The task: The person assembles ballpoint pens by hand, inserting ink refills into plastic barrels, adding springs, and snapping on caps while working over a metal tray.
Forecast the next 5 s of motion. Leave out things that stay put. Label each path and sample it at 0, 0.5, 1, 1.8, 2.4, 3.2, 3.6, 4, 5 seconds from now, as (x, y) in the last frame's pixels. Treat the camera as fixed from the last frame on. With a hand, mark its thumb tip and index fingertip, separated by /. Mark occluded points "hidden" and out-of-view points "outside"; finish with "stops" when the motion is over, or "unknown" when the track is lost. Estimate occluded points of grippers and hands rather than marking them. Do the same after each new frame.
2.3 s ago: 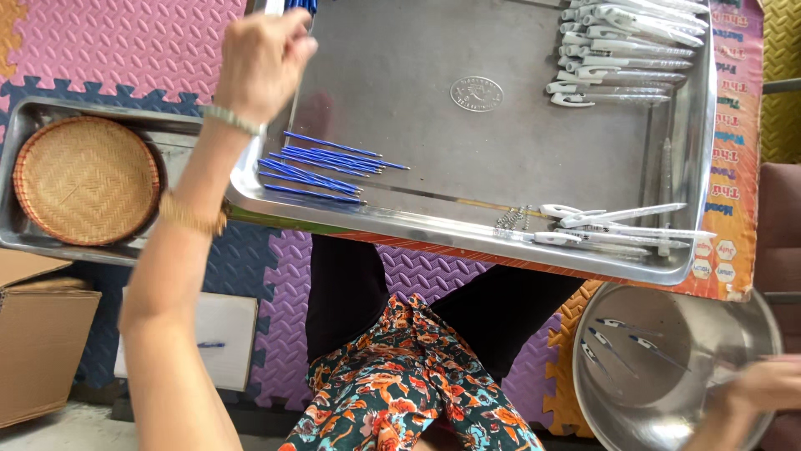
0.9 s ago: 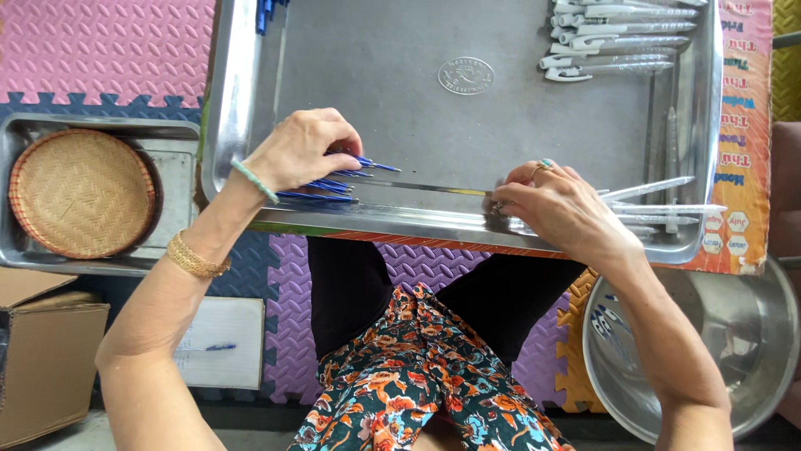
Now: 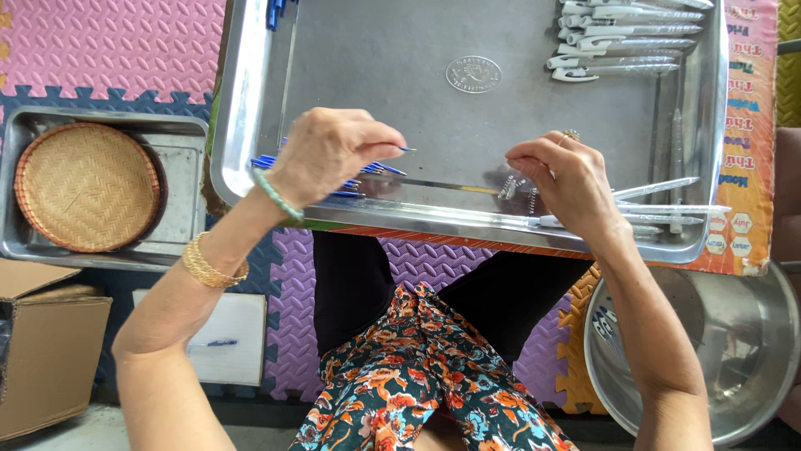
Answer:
thin blue ink refill: (373, 147) (413, 156) (424, 165) (427, 156) (449, 149) hidden hidden hidden hidden
small metal spring: (511, 168) (504, 170) (472, 170) (462, 157) (473, 151) hidden hidden hidden hidden
white and clear pen barrel: (677, 170) (677, 170) (677, 170) (658, 134) (568, 148) (495, 119) (221, 16) (217, 51) (372, 131)
blue pen plunger cap: hidden hidden hidden hidden hidden hidden hidden outside (452, 90)
left hand: (397, 149)/(400, 151) (420, 156)/(434, 152) (433, 167)/(445, 164) (439, 160)/(443, 152) (454, 156)/(458, 147) (487, 144)/outside (238, 49)/outside (259, 75)/(256, 33) (412, 148)/(420, 101)
right hand: (512, 162)/(509, 156) (505, 176)/(507, 170) (484, 177)/(481, 171) (656, 143)/(673, 135) (585, 145)/(591, 141) (509, 122)/(491, 126) (403, 72)/(407, 83) outside (432, 112)/(434, 92)

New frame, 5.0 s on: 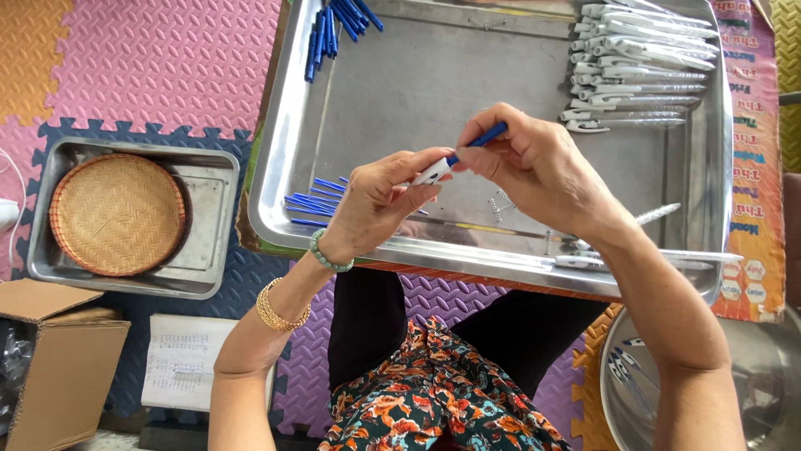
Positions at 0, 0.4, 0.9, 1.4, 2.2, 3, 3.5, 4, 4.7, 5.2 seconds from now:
white and clear pen barrel: (416, 182) (439, 197) (440, 193) (447, 181) (456, 189) (444, 209) (465, 217) (474, 213) (463, 214) (478, 208)
blue pen plunger cap: (479, 142) (501, 156) (492, 158) (477, 162) (490, 169) (490, 180) (506, 192) (516, 188) (510, 190) hidden
left hand: (438, 190)/(448, 149) (456, 203)/(468, 168) (459, 200)/(467, 165) (463, 189)/(468, 159) (471, 196)/(477, 165) (458, 211)/(462, 183) (470, 221)/(480, 193) (478, 221)/(484, 192) (466, 225)/(475, 198) (482, 219)/(486, 189)
right hand: (461, 160)/(462, 143) (485, 160)/(479, 146) (473, 163)/(483, 144) (487, 170)/(475, 143) (501, 159)/(496, 158) (502, 177)/(496, 172) (512, 186)/(505, 182) (531, 176)/(528, 177) (527, 178)/(522, 179) (507, 203)/(500, 181)

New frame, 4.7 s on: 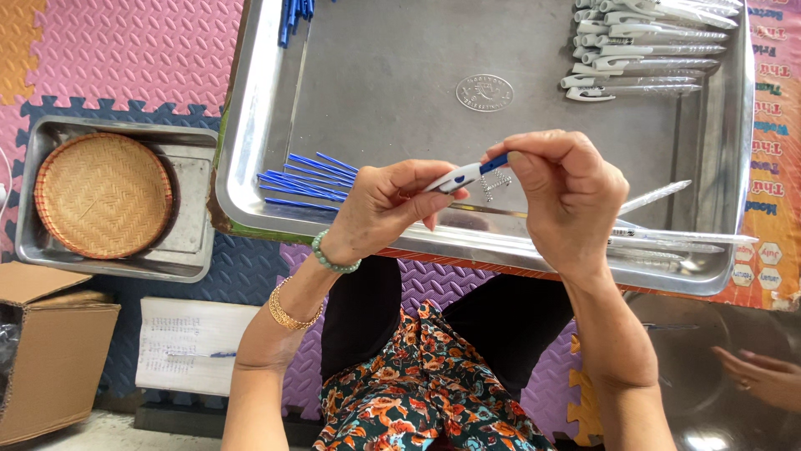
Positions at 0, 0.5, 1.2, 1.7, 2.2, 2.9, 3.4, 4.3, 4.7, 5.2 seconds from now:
white and clear pen barrel: (436, 187) (450, 180) (454, 185) (446, 194) (444, 198) (453, 201) (445, 201) (447, 204) (440, 213) (428, 201)
blue pen plunger cap: (496, 162) hidden hidden (516, 172) (513, 176) (511, 182) (521, 179) (512, 190) (503, 200) (531, 178)
left hand: (450, 202)/(460, 172) (467, 195)/(471, 161) (469, 202)/(477, 165) (462, 204)/(479, 165) (458, 209)/(475, 179) (469, 212)/(483, 181) (466, 208)/(484, 179) (451, 202)/(476, 202) (441, 210)/(473, 203) (438, 209)/(457, 184)
right hand: (514, 147)/(510, 149) (492, 176)/(486, 151) (501, 179)/(490, 155) (547, 154)/(543, 154) (534, 161)/(531, 161) (507, 181)/(516, 179) (540, 179)/(530, 160) (500, 194)/(504, 189) (492, 198)/(494, 193) (562, 159)/(552, 172)

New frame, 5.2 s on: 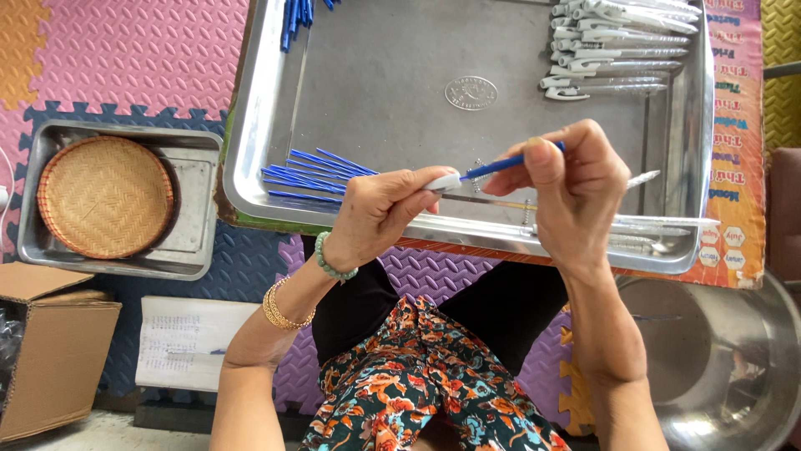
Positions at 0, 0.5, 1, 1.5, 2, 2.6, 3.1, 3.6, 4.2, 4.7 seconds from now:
white and clear pen barrel: (423, 188) (423, 204) (407, 201) (407, 199) (412, 201) (414, 199) (484, 199) (756, 375) (634, 380) hidden
blue pen plunger cap: (513, 162) (521, 171) (554, 155) (495, 177) (483, 184) (479, 184) (527, 188) hidden hidden hidden
left hand: (432, 195)/(449, 172) (440, 209)/(465, 185) (436, 209)/(446, 158) (441, 212)/(447, 186) (440, 210)/(450, 184) (441, 208)/(450, 184) (490, 222)/(502, 183) (307, 63)/(308, 41) (293, 40)/(290, 31) (373, 143)/(375, 136)
right hand: (538, 144)/(531, 157) (541, 153)/(539, 163) (584, 143)/(568, 141) (512, 167)/(506, 164) (483, 178)/(484, 174) (471, 183)/(485, 164) (507, 200)/(506, 178) outside (654, 346)/(660, 355) (668, 204)/(672, 195)

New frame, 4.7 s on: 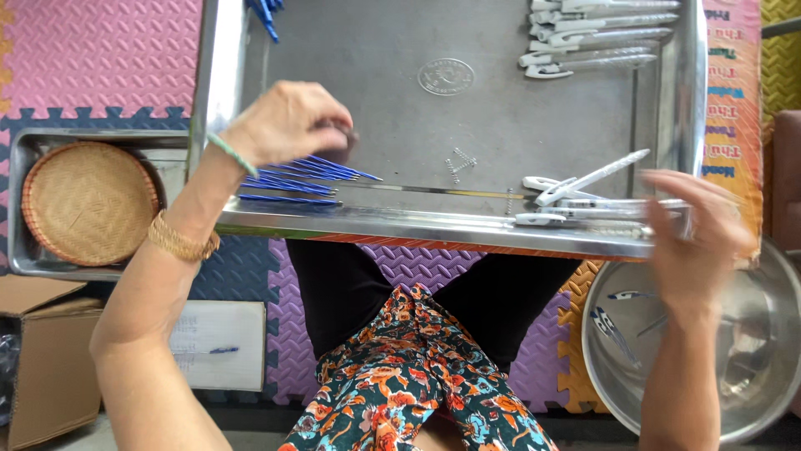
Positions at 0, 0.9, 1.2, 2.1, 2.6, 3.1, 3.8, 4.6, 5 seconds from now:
thin blue ink refill: (340, 168) (362, 156) (407, 141) (426, 127) (429, 135) (428, 143) (431, 97) (386, 73) hidden
small metal spring: hidden (477, 152) (464, 160) (474, 123) (474, 136) (457, 150) (474, 147) (438, 120) hidden
white and clear pen barrel: (593, 177) (593, 177) (593, 177) (593, 177) (593, 177) (593, 177) (593, 177) (499, 160) (350, 109)
left hand: (344, 143)/(347, 136) (357, 160)/(360, 155) (420, 165)/(419, 148) (429, 134)/(432, 125) (428, 136)/(435, 133) (432, 150)/(440, 140) (458, 130)/(468, 115) (426, 102)/(432, 85) (364, 111)/(359, 69)
right hand: (655, 192)/(658, 182) (489, 160)/(481, 152) (474, 168)/(469, 161) (486, 126)/(488, 121) (485, 136)/(484, 134) (465, 150)/(463, 144) (567, 170)/(551, 147) (496, 167)/(491, 153) (380, 151)/(376, 126)

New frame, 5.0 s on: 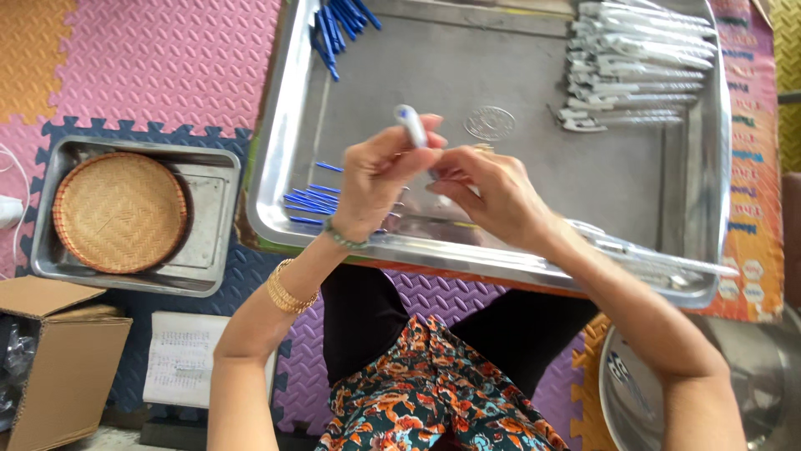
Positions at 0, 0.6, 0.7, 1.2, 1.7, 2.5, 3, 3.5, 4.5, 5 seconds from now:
white and clear pen barrel: (423, 150) (285, 106) (290, 110) (383, 155) (425, 188) (440, 197) (438, 200) (452, 199) (632, 385) (699, 361)
blue pen plunger cap: hidden (380, 25) (395, 40) (465, 83) (497, 117) (498, 139) (494, 138) (483, 156) hidden hidden
thin blue ink refill: (338, 169) (338, 169) (338, 169) (338, 169) (338, 169) (338, 169) (338, 169) (338, 169) (338, 169) (386, 168)
left hand: (430, 152)/(427, 115) (317, 122)/(326, 91) (329, 128)/(333, 92) (408, 166)/(429, 127) (428, 179)/(453, 146) (440, 182)/(469, 158) (440, 179)/(470, 154) (445, 180)/(482, 164) (365, 161)/(359, 153) (375, 169)/(366, 167)
right hand: (435, 187)/(433, 164) (399, 28)/(395, 30) (410, 54)/(418, 54) (459, 92)/(467, 67) (490, 125)/(504, 103) (487, 144)/(487, 140) (483, 144)/(487, 118) (493, 180)/(477, 136) (648, 395)/(667, 386) (582, 254)/(590, 243)

